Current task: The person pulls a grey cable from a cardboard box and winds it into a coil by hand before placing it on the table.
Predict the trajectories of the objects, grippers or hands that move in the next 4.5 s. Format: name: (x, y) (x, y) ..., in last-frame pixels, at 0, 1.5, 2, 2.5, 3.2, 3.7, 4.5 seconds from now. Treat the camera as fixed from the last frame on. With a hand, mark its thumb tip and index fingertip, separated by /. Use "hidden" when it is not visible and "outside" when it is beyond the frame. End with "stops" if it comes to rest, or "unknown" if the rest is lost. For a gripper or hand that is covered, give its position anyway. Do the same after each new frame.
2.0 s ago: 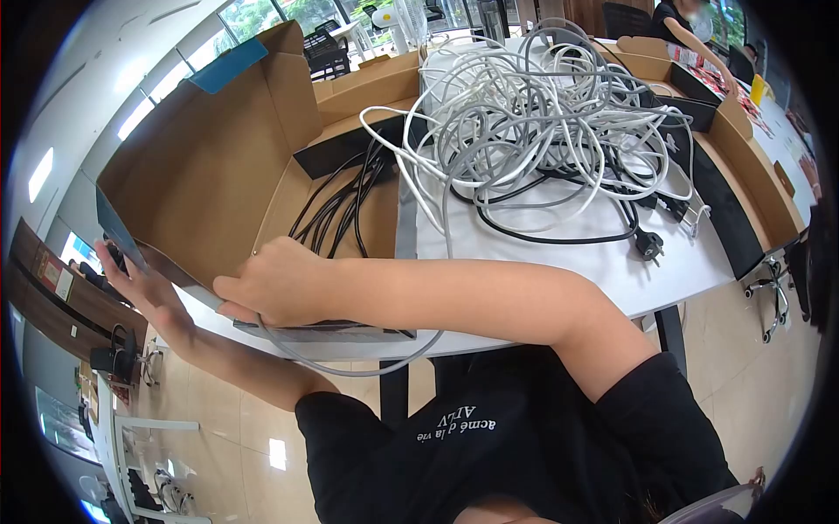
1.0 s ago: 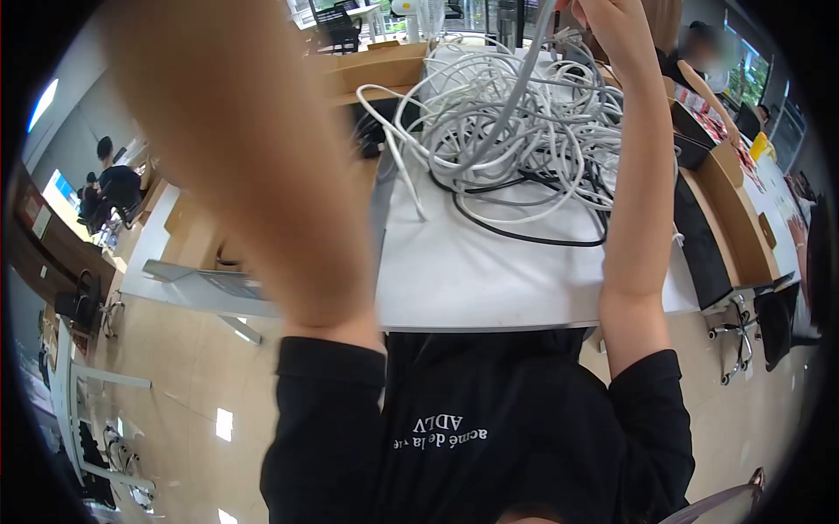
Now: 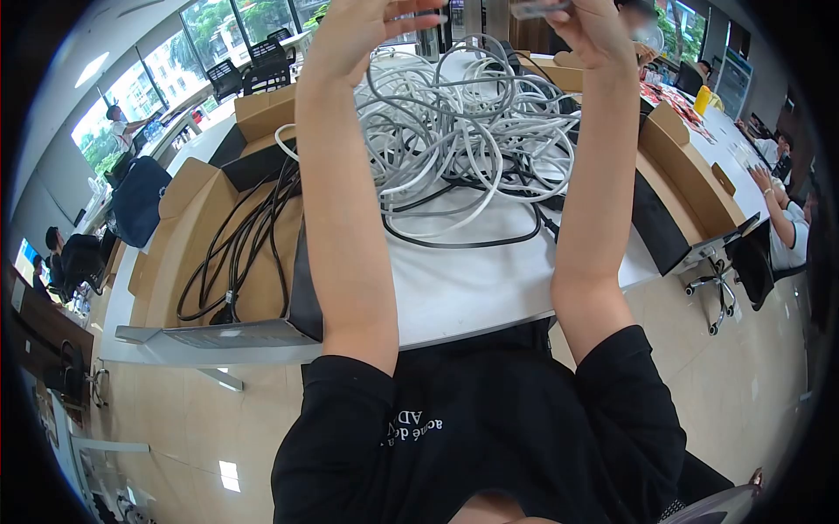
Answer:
grey cable: (527, 10) hidden hidden hidden (397, 25) (445, 21) (401, 9)

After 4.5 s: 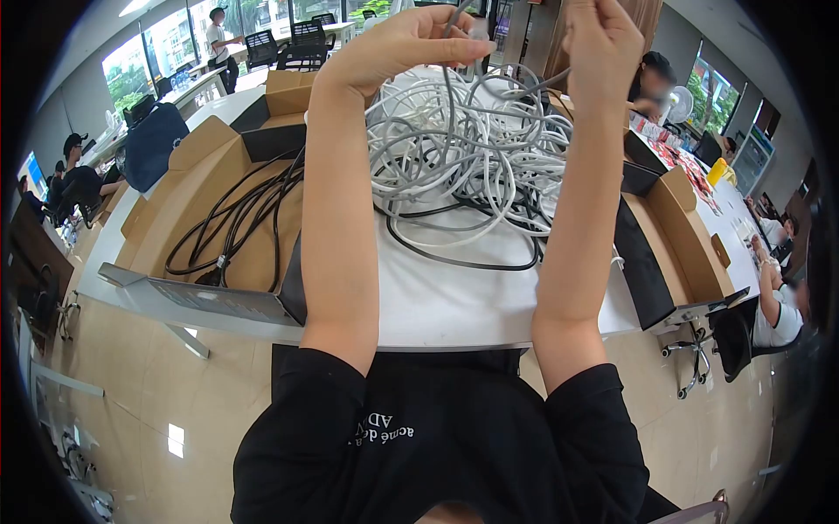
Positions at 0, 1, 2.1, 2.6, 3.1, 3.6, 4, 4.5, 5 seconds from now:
grey cable: (459, 26) (488, 76) (478, 75) (511, 26) (497, 27) (427, 85) (491, 77) (523, 16) outside
left hand: (486, 49)/(484, 28) outside/(475, 32) outside/(458, 17) (473, 1)/(473, 20) outside outside (498, 33)/(494, 9) (490, 40)/(484, 27) outside
right hand: outside outside/(491, 22) outside/(485, 9) outside/(588, 12) outside outside (480, 2)/(492, 19) outside/(569, 20) outside/(588, 16)

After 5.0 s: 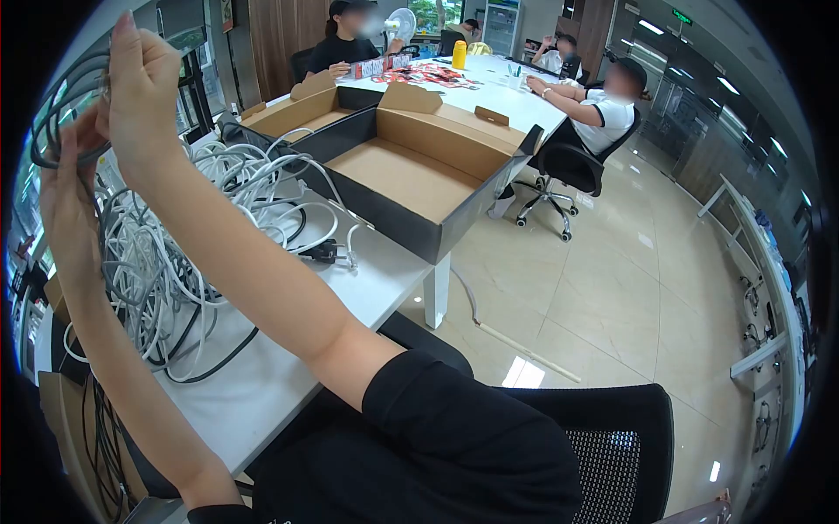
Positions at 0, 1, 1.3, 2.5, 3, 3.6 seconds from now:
grey cable: (68, 107) (90, 150) (134, 133) (104, 183) (105, 176) (123, 130)
left hand: (66, 143)/(85, 119) (99, 149)/(91, 124) (120, 151)/(139, 131) (70, 194)/(88, 184) (94, 195)/(113, 201) (121, 172)/(116, 172)
right hand: (132, 22)/(118, 89) (72, 121)/(106, 134) (179, 5)/(174, 54) (117, 88)/(119, 96) (123, 54)/(128, 67) (135, 43)/(117, 68)

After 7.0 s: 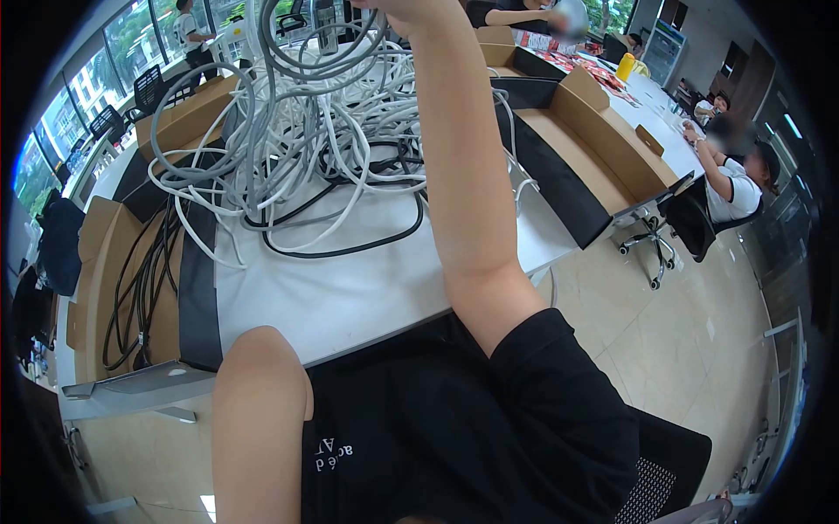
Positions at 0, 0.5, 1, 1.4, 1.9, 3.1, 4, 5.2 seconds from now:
grey cable: hidden hidden outside outside (329, 12) outside (334, 38) (337, 16)

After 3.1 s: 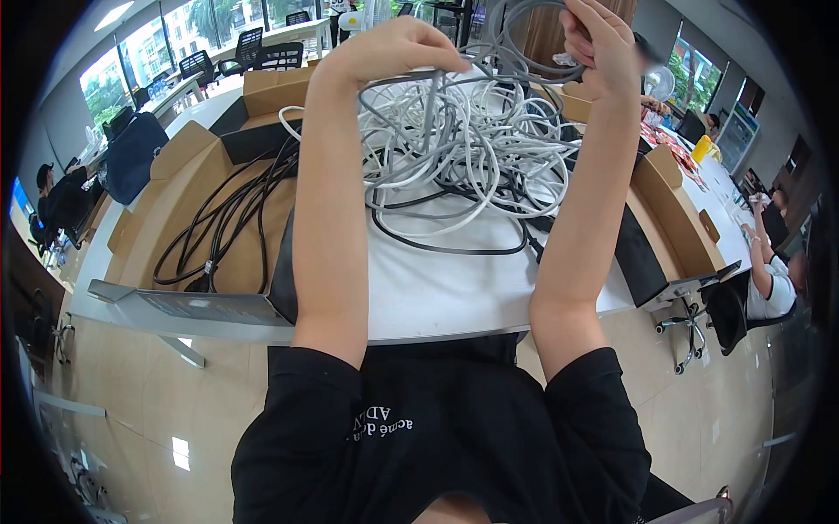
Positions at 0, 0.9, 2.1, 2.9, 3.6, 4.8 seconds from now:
grey cable: (535, 46) (495, 67) (510, 52) (494, 27) (496, 38) (491, 41)
left hand: (464, 66)/(452, 68) (491, 36)/(473, 47) (497, 25)/(480, 25) outside outside outside
right hand: outside outside (516, 3)/outside (509, 2)/outside outside/(486, 2) outside/(533, 22)

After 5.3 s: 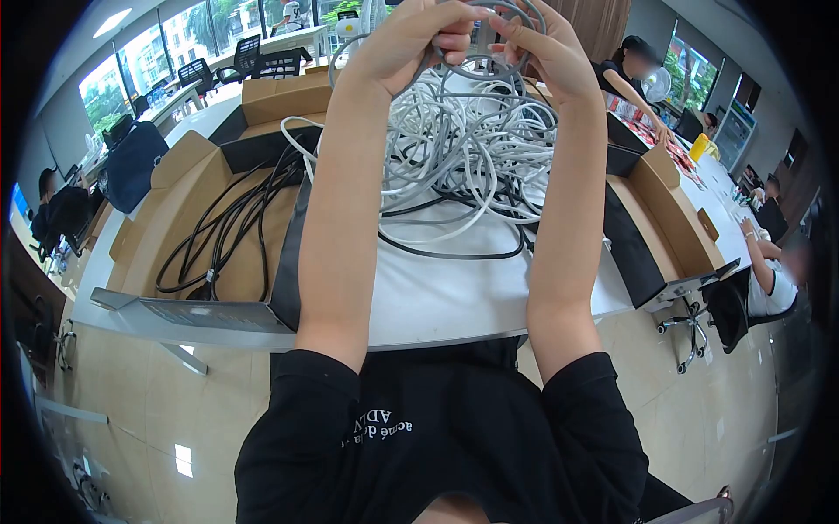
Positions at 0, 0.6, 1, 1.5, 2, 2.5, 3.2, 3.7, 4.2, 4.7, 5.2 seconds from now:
grey cable: (488, 46) (491, 53) (489, 57) (480, 64) (545, 33) (564, 20) (531, 16) (500, 20) (470, 15) (443, 13) (415, 10)
left hand: (478, 2)/(466, 17) outside/(450, 19) outside/(463, 13) outside/(464, 7) (474, 69)/(451, 46) (508, 49)/(513, 60) (504, 19)/(499, 37) outside outside outside outside
right hand: (492, 19)/(501, 14) (501, 18)/(497, 6) outside outside/(502, 24) outside/(610, 27) (628, 5)/(619, 23) outside/(594, 12) outside/(579, 12) outside outside (387, 63)/(384, 35)

